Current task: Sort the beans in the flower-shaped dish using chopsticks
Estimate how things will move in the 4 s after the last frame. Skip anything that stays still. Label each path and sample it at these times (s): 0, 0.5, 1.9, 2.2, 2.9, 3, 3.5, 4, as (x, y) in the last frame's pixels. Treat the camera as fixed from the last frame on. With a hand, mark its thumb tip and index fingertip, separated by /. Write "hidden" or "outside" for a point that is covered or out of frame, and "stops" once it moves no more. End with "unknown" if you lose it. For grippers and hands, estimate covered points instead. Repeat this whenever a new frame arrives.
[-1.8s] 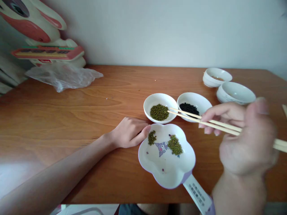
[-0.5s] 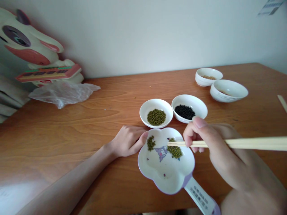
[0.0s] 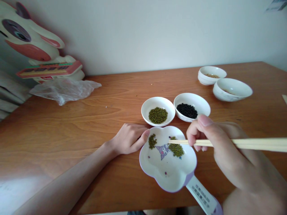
pair of wooden chopsticks: (221, 143) (218, 143) (221, 133) (217, 123) (223, 142) (221, 141) (218, 139) (217, 137)
right hand: (200, 121)/(197, 146) (198, 120)/(194, 145) (268, 115)/(214, 134) (279, 95)/(206, 121) (216, 117)/(203, 146) (210, 118)/(199, 146) (202, 116)/(196, 146) (200, 115)/(194, 145)

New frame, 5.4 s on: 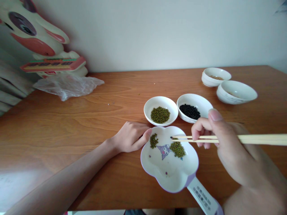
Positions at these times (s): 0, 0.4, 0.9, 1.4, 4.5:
pair of wooden chopsticks: (224, 139) (223, 140) (224, 140) (238, 122) (222, 144)
right hand: (210, 115)/(200, 146) (213, 116)/(201, 146) (215, 114)/(200, 146) outside/(242, 121) (220, 119)/(202, 147)

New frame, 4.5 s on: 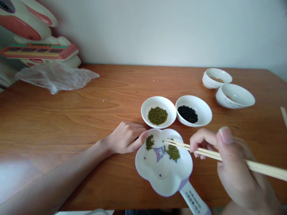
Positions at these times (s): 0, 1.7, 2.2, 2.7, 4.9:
pair of wooden chopsticks: (220, 157) (218, 139) (245, 139) (242, 140) (221, 187)
right hand: (221, 132)/(198, 156) outside/(203, 135) (284, 138)/outside (262, 139)/(268, 148) (210, 181)/(199, 181)

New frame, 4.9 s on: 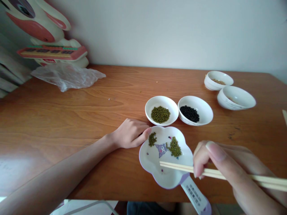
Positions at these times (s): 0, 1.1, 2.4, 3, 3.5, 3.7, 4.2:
pair of wooden chopsticks: (220, 175) (218, 153) (219, 152) (223, 153) (227, 139) (239, 147) (232, 154)
right hand: (209, 167)/(200, 172) (206, 133)/(196, 152) (208, 129)/(191, 151) (230, 127)/(198, 153) (283, 126)/(205, 130) outside/(222, 142) (235, 132)/(208, 149)

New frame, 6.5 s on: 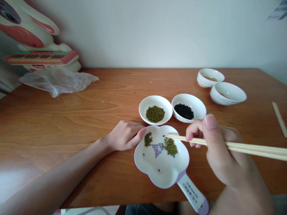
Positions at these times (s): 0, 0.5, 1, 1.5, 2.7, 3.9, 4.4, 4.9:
pair of wooden chopsticks: (214, 143) (216, 144) (218, 144) (216, 143) (220, 145) (228, 141) (225, 139) (223, 148)
right hand: (202, 122)/(191, 144) (201, 121)/(191, 143) (204, 122)/(195, 145) (202, 121)/(192, 143) (207, 121)/(195, 146) outside/(222, 142) (278, 118)/(206, 136) (228, 121)/(198, 151)

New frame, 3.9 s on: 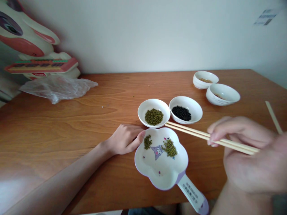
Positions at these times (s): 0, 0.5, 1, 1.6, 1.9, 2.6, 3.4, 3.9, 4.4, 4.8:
pair of wooden chopsticks: (221, 141) (218, 139) (216, 147) (212, 149) (208, 148) (208, 148) (212, 143) (216, 136) (211, 150) (217, 145)
right hand: outside/(216, 141) (261, 118)/(202, 136) (218, 122)/(195, 152) (201, 127)/(189, 150) (194, 128)/(185, 150) (196, 125)/(186, 149) (259, 119)/(201, 147) (264, 112)/(204, 136) (202, 125)/(189, 158) (225, 120)/(201, 151)

